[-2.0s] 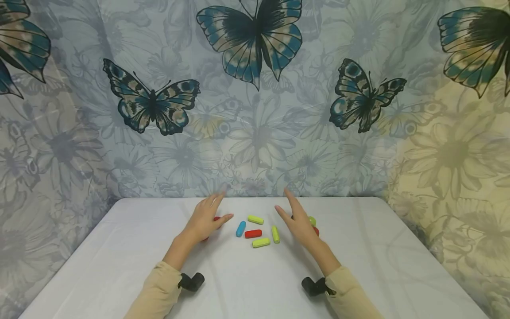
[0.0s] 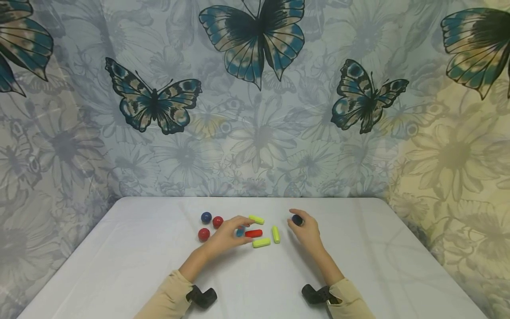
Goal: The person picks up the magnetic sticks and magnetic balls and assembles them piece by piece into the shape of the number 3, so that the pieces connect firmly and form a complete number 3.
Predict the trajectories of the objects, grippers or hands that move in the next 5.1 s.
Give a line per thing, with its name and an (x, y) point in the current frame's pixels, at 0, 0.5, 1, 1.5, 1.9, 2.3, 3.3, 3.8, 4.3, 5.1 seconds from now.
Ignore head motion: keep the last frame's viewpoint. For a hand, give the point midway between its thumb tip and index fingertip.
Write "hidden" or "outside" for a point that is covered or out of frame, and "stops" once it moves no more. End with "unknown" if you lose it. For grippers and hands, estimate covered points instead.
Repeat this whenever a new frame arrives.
dark blue magnetic ball: (297, 220) (297, 220) (294, 220) (291, 222) (288, 223) (288, 223) (287, 222) (280, 223) (269, 234) (270, 240)
left hand: (261, 233) (266, 239) (267, 242) (267, 243) (267, 244) (265, 245) (263, 251) stops
right hand: (296, 216) (297, 218) (296, 219) (296, 221) (294, 222) (294, 223) (294, 221) (288, 222) (277, 232) (277, 238)

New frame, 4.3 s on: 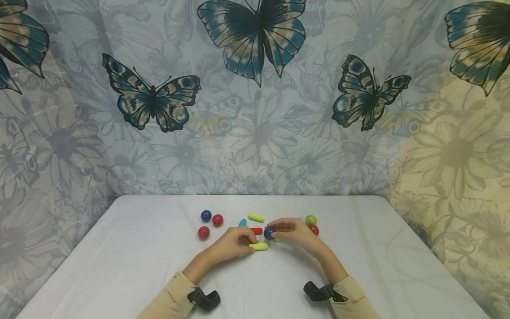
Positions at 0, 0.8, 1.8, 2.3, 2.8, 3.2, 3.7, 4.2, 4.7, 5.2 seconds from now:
dark blue magnetic ball: (269, 233) (270, 239) (273, 241) stops
left hand: (263, 249) (263, 249) (263, 250) (261, 249) (262, 249) (262, 247) (262, 246) (256, 236) (235, 229) (219, 225)
right hand: (277, 231) (277, 236) (278, 240) stops

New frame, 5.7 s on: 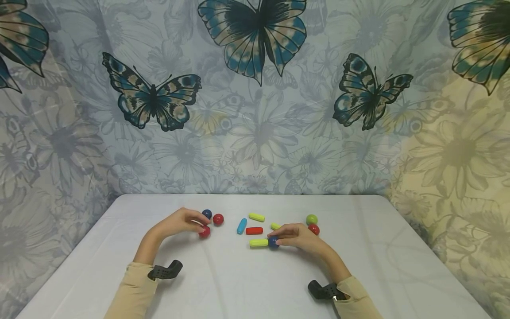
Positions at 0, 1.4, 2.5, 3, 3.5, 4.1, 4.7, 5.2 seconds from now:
red magnetic ball: (204, 232) (220, 233) (235, 241) (240, 242) stops
left hand: (213, 228) (226, 233) (242, 241) (247, 243) (251, 244) (255, 240) (265, 242) (267, 244)

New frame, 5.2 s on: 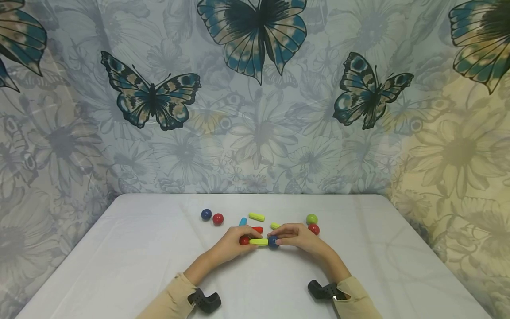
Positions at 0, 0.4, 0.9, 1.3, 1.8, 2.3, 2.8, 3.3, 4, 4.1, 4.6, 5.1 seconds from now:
right hand: (280, 239) (282, 230) (287, 221) (287, 224) (286, 227) (288, 225) (286, 226) (285, 227) (286, 223) (286, 222) (282, 224) (280, 224)

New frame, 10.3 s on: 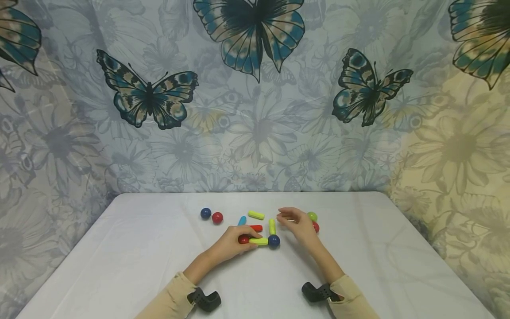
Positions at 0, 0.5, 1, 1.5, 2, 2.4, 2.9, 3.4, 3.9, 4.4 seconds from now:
green magnetic ball: (312, 216) hidden hidden hidden (312, 215) (312, 215) (312, 208) (299, 208) (287, 207) (277, 210)
right hand: (285, 215) (293, 208) (303, 205) (315, 208) (317, 213) (317, 213) (316, 206) (304, 206) (292, 205) (281, 208)

